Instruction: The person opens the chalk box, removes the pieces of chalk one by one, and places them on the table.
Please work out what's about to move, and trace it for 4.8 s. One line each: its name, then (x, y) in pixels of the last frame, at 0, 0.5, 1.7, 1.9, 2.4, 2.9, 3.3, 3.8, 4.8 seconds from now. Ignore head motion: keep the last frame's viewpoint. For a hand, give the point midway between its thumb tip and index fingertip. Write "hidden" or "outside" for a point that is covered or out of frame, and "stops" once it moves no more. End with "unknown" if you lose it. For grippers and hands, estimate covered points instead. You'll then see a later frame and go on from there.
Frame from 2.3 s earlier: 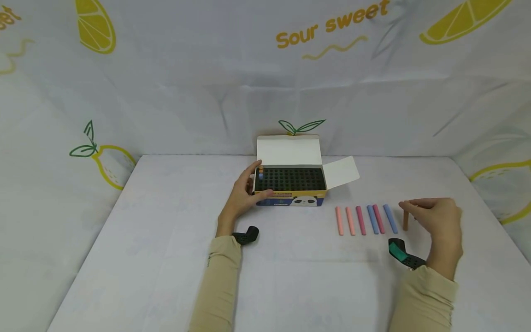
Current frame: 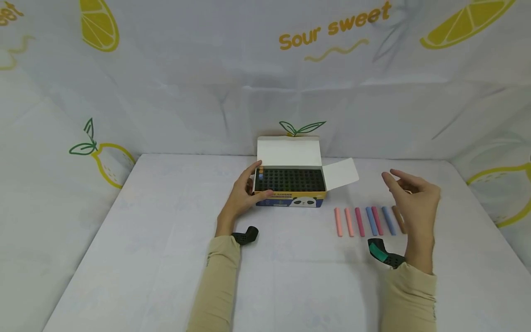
blue chalk stick: (261, 176) (261, 176) (261, 176) (262, 175) (261, 174) (259, 172) (263, 169) (277, 173) (324, 180)
right hand: (395, 175) (333, 161) (267, 175) (267, 177) (266, 173) (264, 170) (270, 161) (284, 165) (331, 175)

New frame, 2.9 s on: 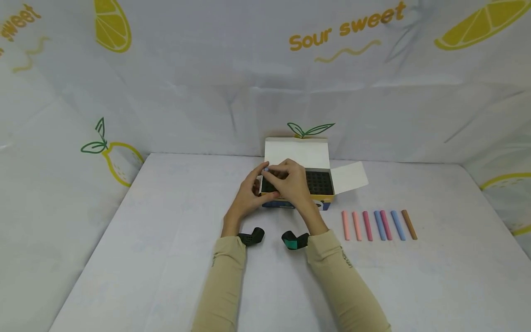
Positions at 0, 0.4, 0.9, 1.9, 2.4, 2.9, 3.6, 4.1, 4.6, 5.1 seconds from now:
blue chalk stick: (266, 173) (271, 171) (285, 175) (334, 183) (360, 188) (416, 208) (425, 226) stops
right hand: (271, 171) (278, 163) (292, 167) (340, 178) (367, 181) (423, 199) (429, 212) (425, 214) (425, 214) (427, 208)

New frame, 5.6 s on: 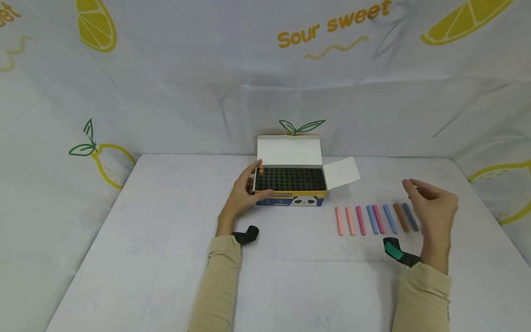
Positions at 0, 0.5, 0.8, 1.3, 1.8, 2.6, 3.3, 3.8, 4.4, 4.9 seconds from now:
brown chalk stick: (261, 172) (261, 172) (261, 172) (261, 172) (261, 172) (262, 171) (260, 170) (261, 168) (274, 172) (287, 180)
right hand: (414, 183) (373, 162) (336, 157) (277, 164) (265, 172) (266, 172) (264, 169) (266, 161) (280, 161) (293, 174)

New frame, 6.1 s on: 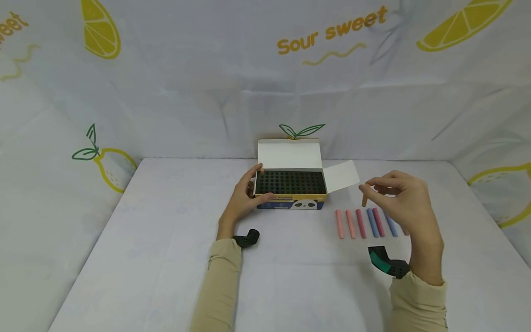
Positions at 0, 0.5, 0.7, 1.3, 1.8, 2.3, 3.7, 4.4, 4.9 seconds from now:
brown chalk stick: (365, 196) (420, 207) (431, 218) (426, 220) (419, 217) stops
right hand: (372, 190) (428, 198) (438, 207) (429, 204) (422, 205) (423, 204) (327, 154) (270, 165) (267, 172)

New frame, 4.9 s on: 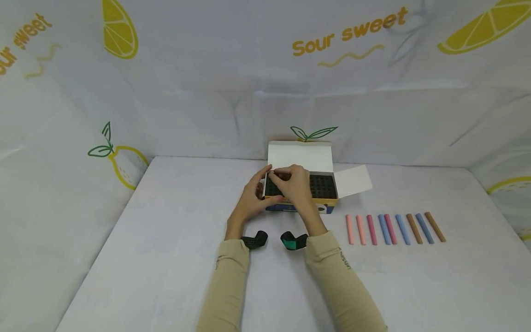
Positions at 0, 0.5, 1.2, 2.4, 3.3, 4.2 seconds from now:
brown chalk stick: (271, 172) (271, 171) (273, 166) (328, 185) (395, 192) (460, 230)
right hand: (277, 173) (276, 169) (280, 159) (337, 179) (408, 184) (469, 219)

